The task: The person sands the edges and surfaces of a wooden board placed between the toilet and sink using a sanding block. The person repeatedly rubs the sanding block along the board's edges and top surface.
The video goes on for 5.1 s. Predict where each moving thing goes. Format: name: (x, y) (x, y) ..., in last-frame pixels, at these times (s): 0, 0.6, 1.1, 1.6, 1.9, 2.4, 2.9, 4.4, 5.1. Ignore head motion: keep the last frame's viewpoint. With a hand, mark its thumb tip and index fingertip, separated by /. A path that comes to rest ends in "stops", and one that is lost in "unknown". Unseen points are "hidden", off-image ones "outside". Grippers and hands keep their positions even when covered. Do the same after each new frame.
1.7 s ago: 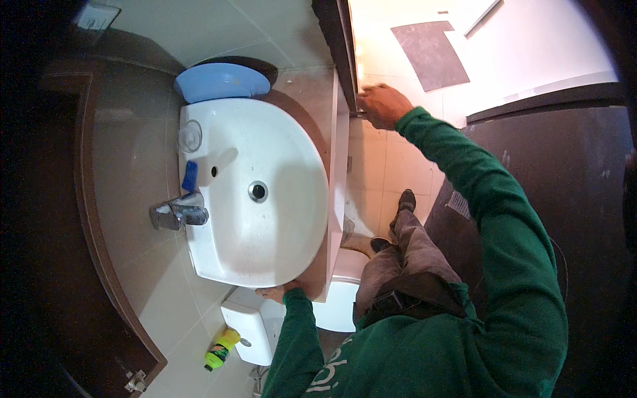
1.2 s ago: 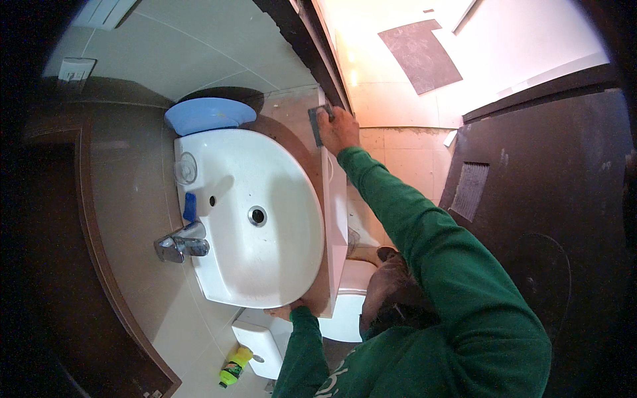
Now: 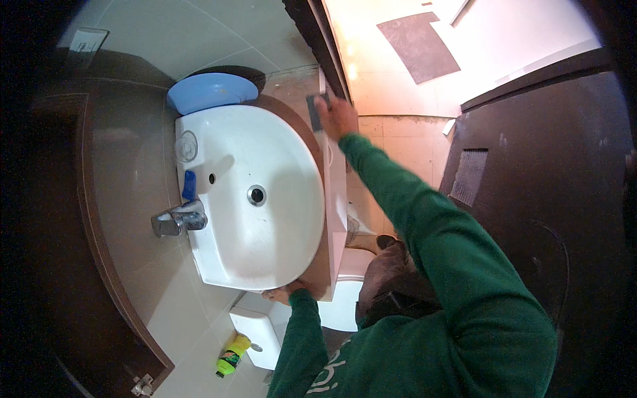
dark gray sanding block: (317, 111) (375, 129) (324, 169) (352, 218) (335, 258) (332, 266) (336, 252) (323, 145) (326, 95)
right hand: (315, 104)/(323, 114) (378, 118)/(370, 124) (341, 160)/(331, 163) (352, 211)/(352, 210) (334, 252)/(329, 256) (331, 254)/(324, 262) (334, 235)/(327, 243) (320, 132)/(318, 138) (323, 92)/(324, 99)

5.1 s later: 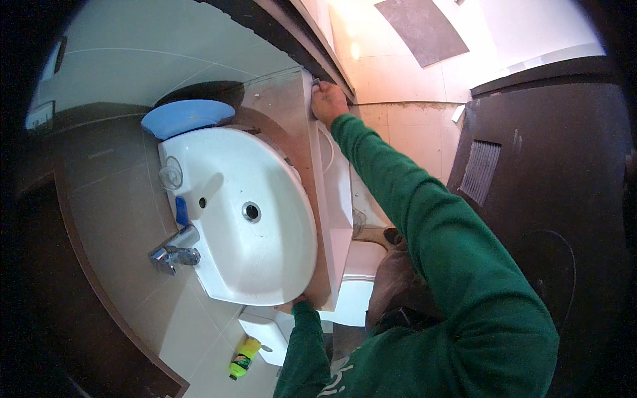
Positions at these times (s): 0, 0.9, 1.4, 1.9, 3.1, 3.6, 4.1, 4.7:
dark gray sanding block: (316, 95) (315, 104) (313, 106) (329, 211) (334, 196) (332, 198) (324, 118) (338, 273)
right hand: (312, 92)/(314, 99) (315, 106)/(320, 109) (314, 95)/(314, 100) (327, 205)/(326, 204) (335, 194)/(329, 203) (332, 188)/(325, 197) (324, 118)/(324, 121) (335, 269)/(330, 270)

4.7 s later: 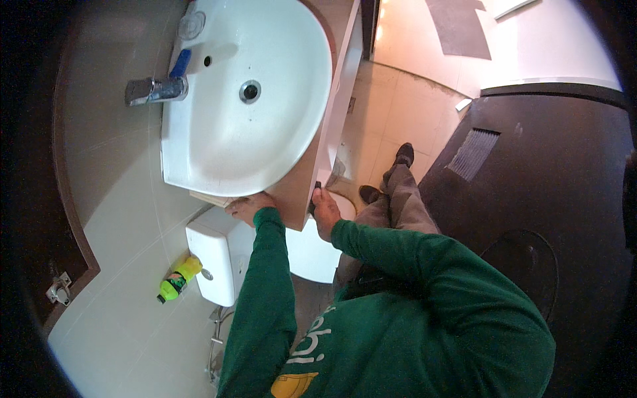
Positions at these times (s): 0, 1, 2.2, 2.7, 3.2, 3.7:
dark gray sanding block: (316, 197) (368, 33) outside (293, 108) (336, 204) (344, 220)
left hand: (251, 190)/(227, 201) (281, 236)/(291, 240) (320, 131)/(321, 109) (332, 122)/(313, 158) (346, 203)/(332, 214) (350, 220)/(350, 220)
right hand: (315, 190)/(307, 193) (372, 18)/(369, 24) outside (286, 109)/(292, 100) (294, 208)/(284, 199) (269, 180)/(241, 186)

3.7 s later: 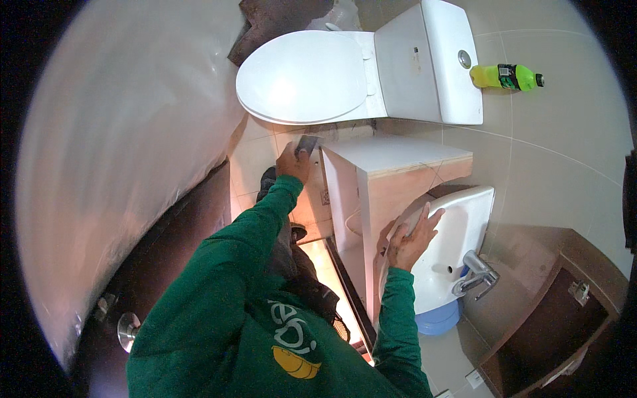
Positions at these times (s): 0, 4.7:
dark gray sanding block: (306, 147) (318, 133)
left hand: (301, 153)/(299, 148) (318, 142)/(322, 129)

